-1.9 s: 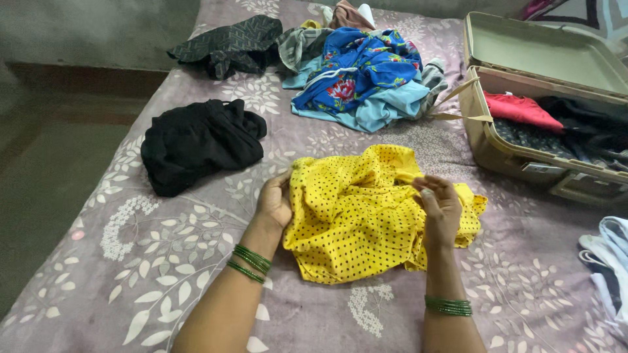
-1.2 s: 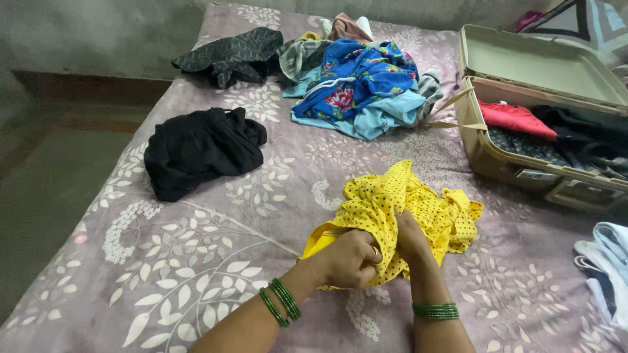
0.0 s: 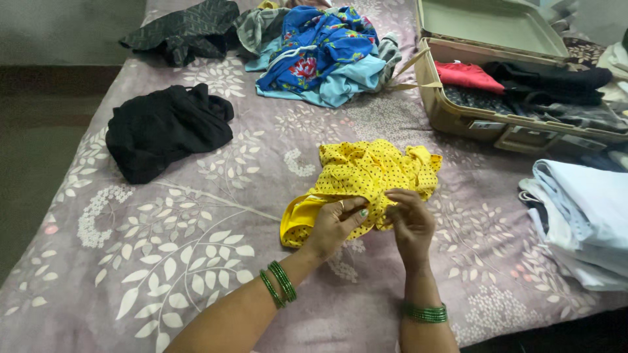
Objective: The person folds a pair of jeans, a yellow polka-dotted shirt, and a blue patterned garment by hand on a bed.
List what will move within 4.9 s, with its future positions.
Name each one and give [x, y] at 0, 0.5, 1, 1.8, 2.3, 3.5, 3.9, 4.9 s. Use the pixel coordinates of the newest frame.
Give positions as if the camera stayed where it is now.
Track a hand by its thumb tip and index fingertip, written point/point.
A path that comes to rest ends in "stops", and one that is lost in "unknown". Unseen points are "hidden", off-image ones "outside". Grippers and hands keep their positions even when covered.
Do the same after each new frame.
yellow polka-dotted shirt: [365, 181] [389, 194] [415, 157] [339, 151] [334, 169] [329, 209] [477, 191] [284, 187]
left hand: [366, 213]/[371, 204] [353, 237]/[358, 220] [306, 152]/[297, 139] [254, 76]/[243, 81] [234, 124]/[247, 112] [327, 208]/[332, 200] [451, 198]/[461, 194] [208, 182]/[217, 173]
right hand: [398, 205]/[399, 195] [439, 172]/[437, 165] [527, 71]/[528, 68] [504, 78]/[505, 79] [479, 113]/[481, 115] [361, 185]/[354, 187] [570, 133]/[547, 119] [245, 98]/[251, 65]

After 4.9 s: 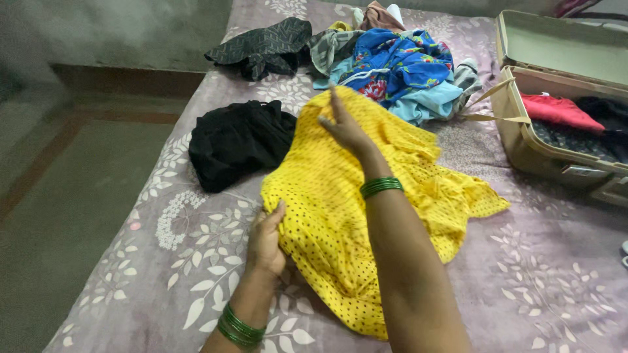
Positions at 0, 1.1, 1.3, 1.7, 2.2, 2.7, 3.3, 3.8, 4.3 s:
yellow polka-dotted shirt: [353, 216] [363, 208] [376, 215] [381, 221] [382, 219] [384, 220] [386, 233] [383, 227] [379, 219]
left hand: [283, 204]/[291, 194] [265, 209]/[270, 187] [264, 210]/[272, 187] [295, 219]/[273, 181] [355, 282]/[364, 247] [358, 316]/[381, 289] [338, 282]/[351, 278] [339, 289]/[354, 282] [317, 207]/[309, 196]
right hand: [322, 120]/[332, 87] [482, 246]/[486, 230] [551, 283]/[558, 270] [508, 248]/[523, 243] [531, 250]/[532, 254] [508, 267]/[546, 264] [520, 332]/[514, 326] [465, 217]/[477, 199] [474, 196]/[480, 194]

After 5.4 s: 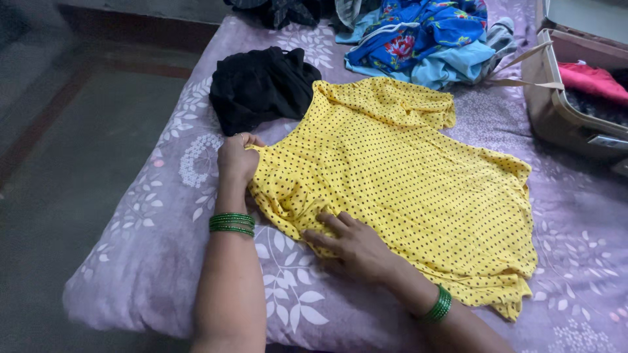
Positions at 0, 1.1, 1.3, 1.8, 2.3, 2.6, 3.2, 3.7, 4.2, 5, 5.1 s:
yellow polka-dotted shirt: [392, 186] [392, 187] [391, 184] [394, 185] [395, 182] [398, 181] [403, 180] [392, 169] stops
left hand: [250, 155]/[259, 146] [268, 151]/[264, 140] [263, 148]/[259, 137] [262, 153]/[255, 151] [346, 191]/[358, 181] [336, 195]/[344, 183] [336, 176]/[339, 165] [331, 154]/[334, 144] [354, 177]/[363, 154] [332, 185]/[349, 178] [330, 189]/[348, 181]
right hand: [322, 267]/[307, 234] [399, 160]/[410, 149] [396, 124]/[402, 100] [376, 174]/[372, 169] [428, 270]/[429, 260] [420, 286]/[422, 257] [523, 303]/[516, 283] [531, 240]/[526, 232] [510, 236]/[529, 212] [521, 268]/[494, 230] [524, 274]/[499, 236]

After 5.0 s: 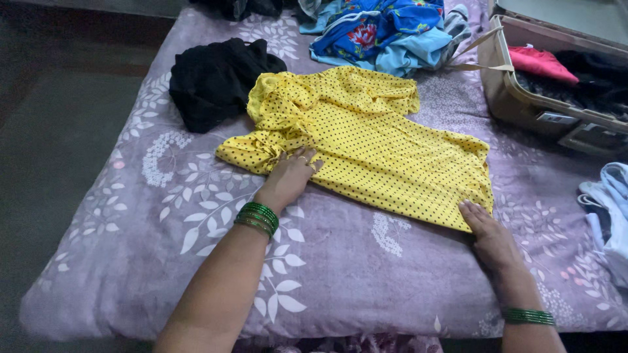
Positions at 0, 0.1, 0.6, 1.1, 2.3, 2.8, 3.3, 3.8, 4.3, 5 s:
yellow polka-dotted shirt: [358, 152] [361, 152] [375, 183] [374, 172] [374, 176] [374, 175] [377, 174] [372, 175] stops
left hand: [305, 171]/[321, 163] [304, 175]/[320, 166] [313, 222]/[333, 211] [263, 168]/[260, 157] [232, 158]/[233, 159] [232, 163]/[230, 160] [234, 162]/[229, 157] [268, 167]/[263, 143] [230, 155]/[230, 144] [257, 172]/[275, 169]
right hand: [485, 237]/[460, 204] [488, 242]/[464, 209] [520, 285]/[491, 246] [359, 201]/[356, 181] [335, 96]/[332, 88] [431, 121]/[433, 115] [320, 157]/[329, 141] [354, 129]/[357, 110] [379, 158]/[365, 149] [377, 178]/[372, 171]

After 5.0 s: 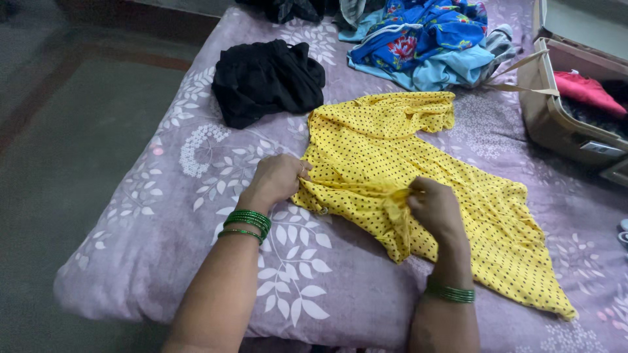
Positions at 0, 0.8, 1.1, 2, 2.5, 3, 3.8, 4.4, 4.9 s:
yellow polka-dotted shirt: [407, 191] [415, 187] [417, 187] [423, 190] [417, 200] [406, 194] [425, 178] [422, 203] [417, 212]
left hand: [293, 178]/[310, 177] [311, 176]/[305, 172] [306, 175]/[306, 172] [367, 157]/[365, 154] [368, 154]/[368, 140] [367, 152]/[366, 144] [322, 98]/[353, 99] [326, 104]/[347, 101] [316, 155]/[327, 159]
right hand: [412, 196]/[407, 189] [391, 212]/[390, 198] [391, 208]/[384, 210] [374, 196]/[376, 188] [405, 161]/[403, 158] [430, 116]/[434, 111] [344, 153]/[333, 134] [377, 177]/[373, 158] [379, 180]/[378, 178]

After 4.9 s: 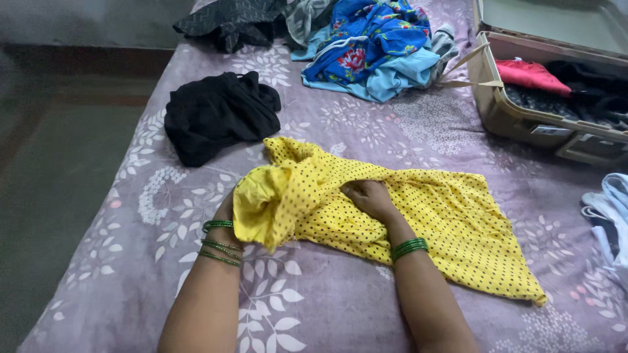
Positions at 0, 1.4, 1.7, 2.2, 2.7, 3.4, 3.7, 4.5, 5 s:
yellow polka-dotted shirt: [383, 218] [382, 217] [375, 220] [376, 218] [369, 217] [365, 220] [369, 221] [373, 223] [377, 218]
left hand: [272, 180]/[284, 181] [288, 166]/[287, 151] [292, 169]/[287, 157] [268, 162]/[267, 149] [318, 202]/[320, 180] [307, 202]/[306, 197] [311, 198]/[310, 187] [281, 153]/[295, 168] [267, 144]/[294, 164]
right hand: [343, 191]/[344, 188] [290, 253]/[273, 232] [373, 181]/[367, 171] [461, 192]/[457, 173] [498, 198]/[496, 191] [515, 254]/[507, 243] [453, 218]/[458, 201] [273, 276]/[253, 263] [397, 185]/[388, 176]

